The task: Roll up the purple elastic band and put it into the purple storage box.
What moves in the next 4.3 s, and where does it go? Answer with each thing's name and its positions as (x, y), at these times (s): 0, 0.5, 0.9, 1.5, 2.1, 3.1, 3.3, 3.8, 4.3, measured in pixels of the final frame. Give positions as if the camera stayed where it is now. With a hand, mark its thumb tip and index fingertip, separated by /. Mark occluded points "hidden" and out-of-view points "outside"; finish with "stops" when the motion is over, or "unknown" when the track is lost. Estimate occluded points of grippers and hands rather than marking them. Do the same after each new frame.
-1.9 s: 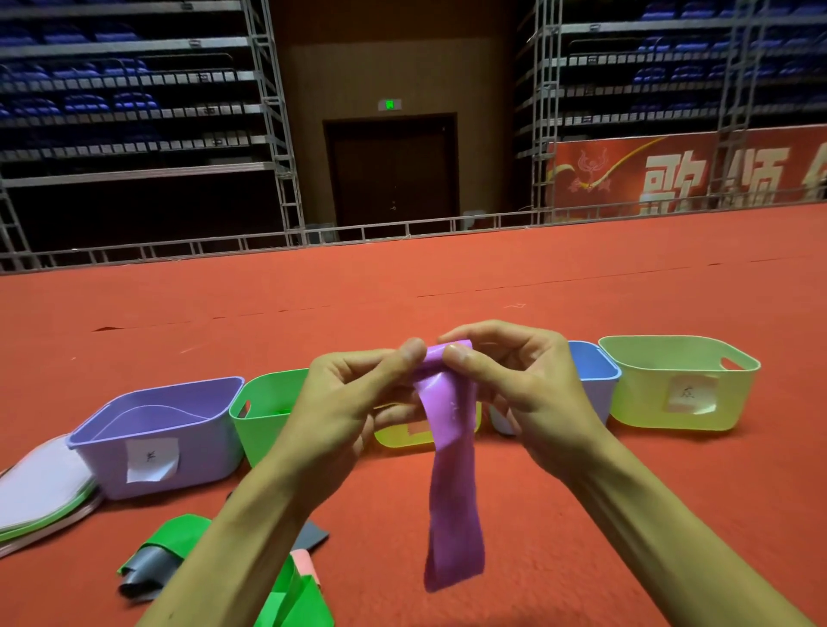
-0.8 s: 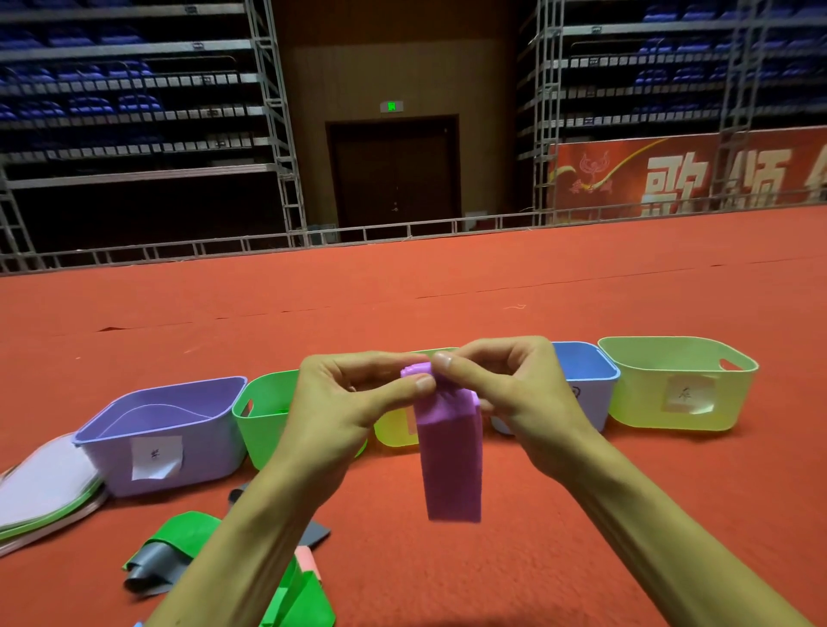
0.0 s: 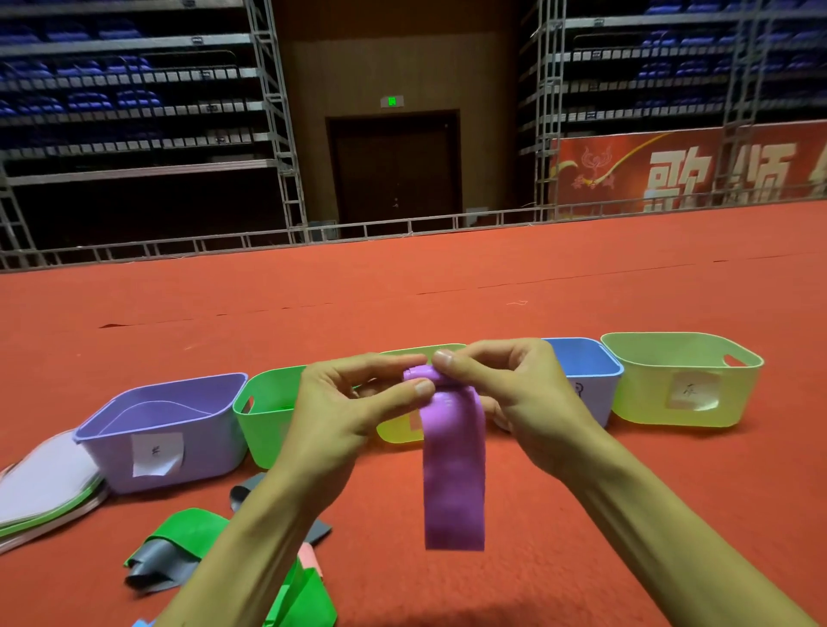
purple elastic band: (452, 452) (453, 428) (449, 423) (454, 416) (459, 410) (452, 403) (447, 396) (438, 386) (427, 394)
left hand: (438, 396)/(428, 360) (426, 391)/(424, 369) (421, 368)/(440, 374) (431, 367)/(423, 363) (438, 376)/(421, 353) (431, 372)/(439, 377) (432, 381)/(433, 370) (442, 376)/(442, 376) (430, 414)/(434, 381)
right hand: (439, 359)/(431, 373) (434, 368)/(439, 381) (443, 367)/(444, 352) (447, 364)/(443, 352) (449, 359)/(438, 350) (451, 373)/(444, 349) (446, 382)/(441, 352) (453, 375)/(436, 364) (442, 379)/(443, 393)

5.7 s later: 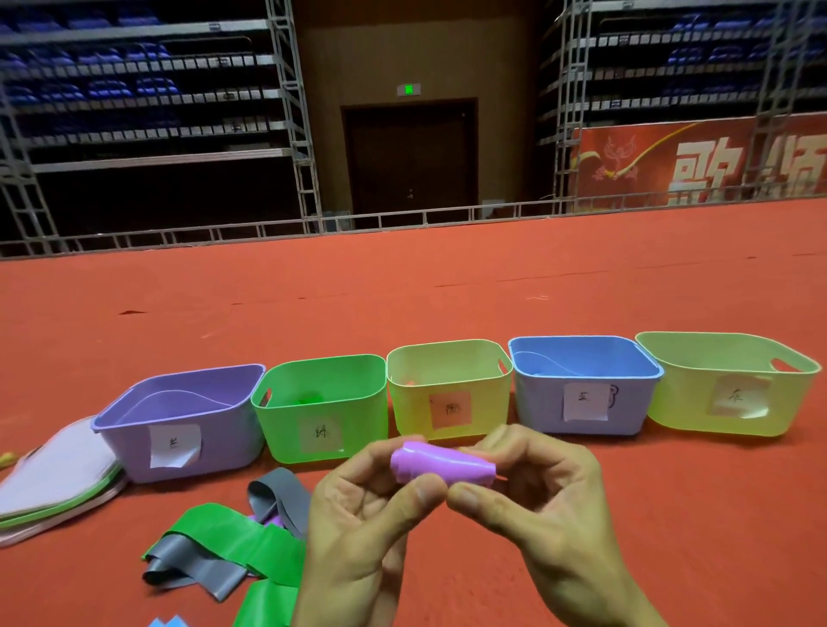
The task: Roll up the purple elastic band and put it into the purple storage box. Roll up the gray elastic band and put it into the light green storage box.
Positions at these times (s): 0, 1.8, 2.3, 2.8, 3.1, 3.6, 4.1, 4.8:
purple elastic band: (442, 464) (207, 385) (205, 409) stops
gray elastic band: (287, 499) (287, 499) (287, 499) (287, 499) (288, 500) (287, 473) (464, 413) (493, 391)
left hand: (457, 524)/(440, 455) (210, 387)/(203, 379) (216, 420)/(197, 408) (182, 374)/(166, 381) (231, 460)/(225, 462) (288, 486)/(262, 423) (390, 520)/(386, 529) (356, 434)/(357, 430)

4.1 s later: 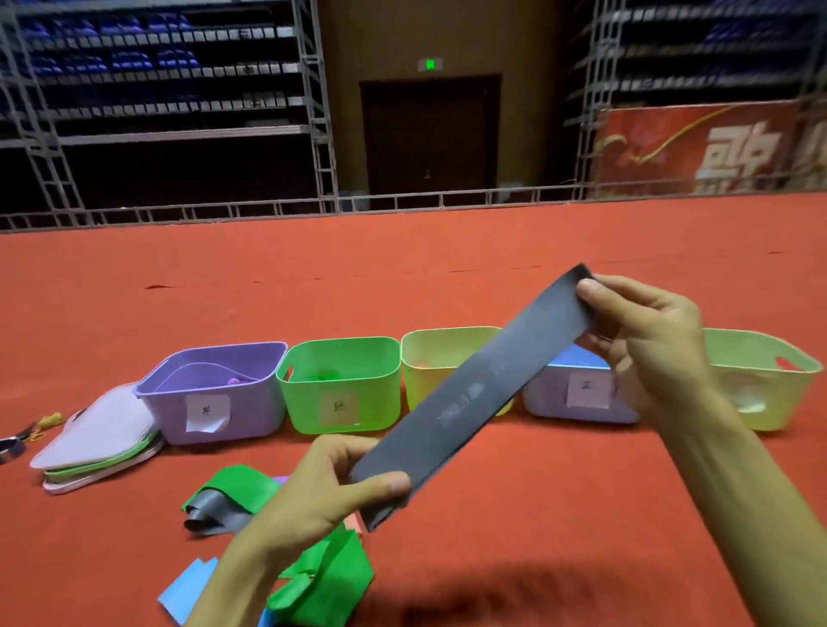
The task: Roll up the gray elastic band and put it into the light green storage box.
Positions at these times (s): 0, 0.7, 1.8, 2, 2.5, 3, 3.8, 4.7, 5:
gray elastic band: (476, 392) (490, 375) (503, 435) (507, 425) (473, 423) (472, 431) (486, 422) (487, 429) (498, 427)
left hand: (409, 479)/(404, 487) (380, 406)/(381, 402) (509, 319)/(501, 313) (482, 305)/(488, 316) (477, 310)/(479, 325) (487, 329)/(488, 336) (494, 338)/(487, 320) (491, 360)/(487, 337) (497, 357)/(494, 338)
right hand: (578, 289)/(573, 289) (658, 351)/(646, 346) (508, 319)/(497, 302) (499, 316)/(491, 303) (491, 314)/(489, 309) (489, 341)/(492, 329) (500, 328)/(496, 338) (503, 326)/(499, 347) (506, 335)/(500, 342)

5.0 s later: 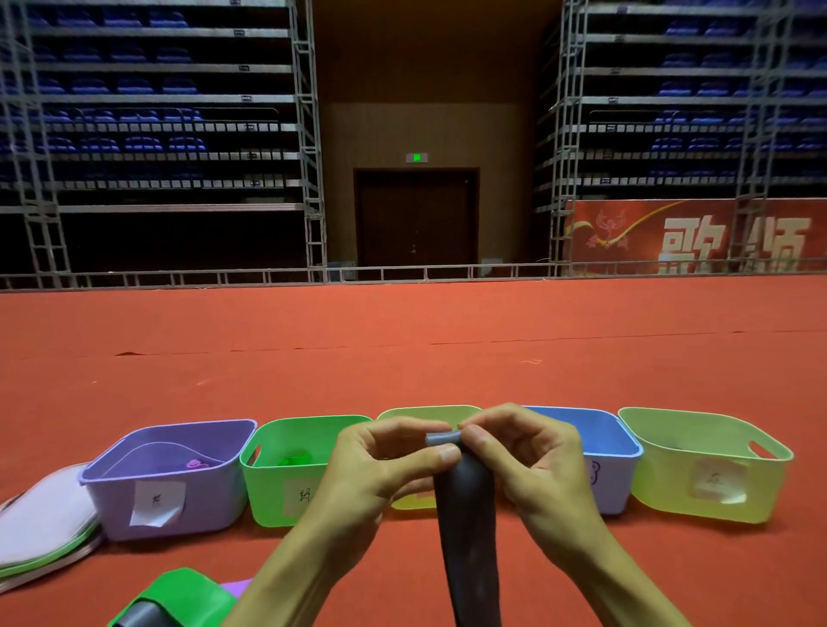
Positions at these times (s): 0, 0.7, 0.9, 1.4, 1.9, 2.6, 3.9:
left hand: (457, 458)/(456, 435) (455, 458)/(448, 429) (465, 459)/(460, 442) (460, 465)/(454, 435) (447, 437)/(449, 432) (448, 458)/(436, 417) (432, 439)/(441, 427)
right hand: (467, 433)/(461, 440) (459, 432)/(456, 437) (462, 434)/(457, 434) (457, 431)/(453, 447) (462, 430)/(462, 427) (463, 425)/(457, 423) (449, 441)/(453, 416)

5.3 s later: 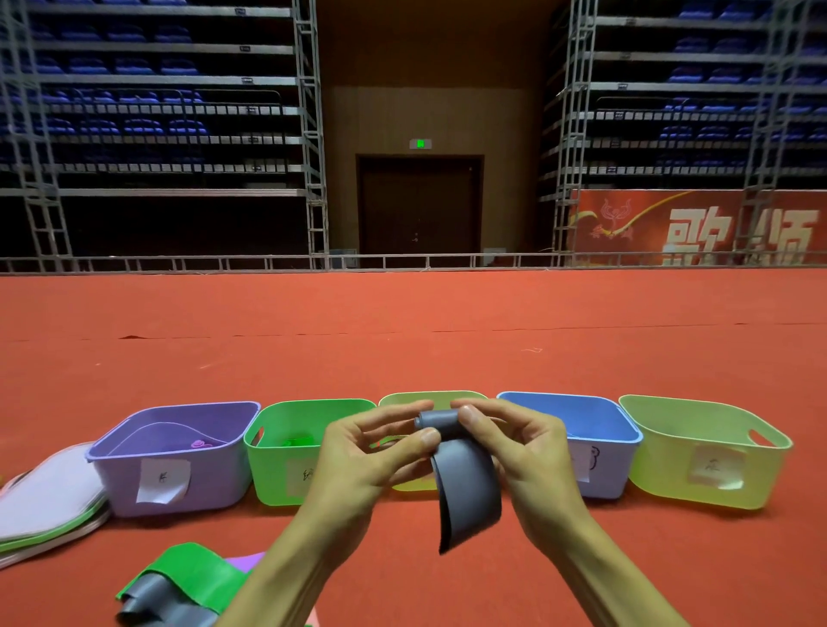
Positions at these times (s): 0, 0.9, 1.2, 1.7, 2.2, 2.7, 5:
gray elastic band: (463, 476) (455, 474) (449, 470) (451, 470) (462, 468) (473, 463) hidden
left hand: (433, 439)/(432, 409) (438, 458)/(430, 415) (428, 440)/(444, 439) (439, 447)/(441, 428) (453, 472)/(447, 435) (459, 488)/(478, 458) unknown
right hand: (464, 412)/(453, 409) (447, 425)/(447, 421) (447, 434)/(449, 409) (451, 446)/(450, 420) (466, 439)/(459, 446) (485, 461)/(478, 437) unknown

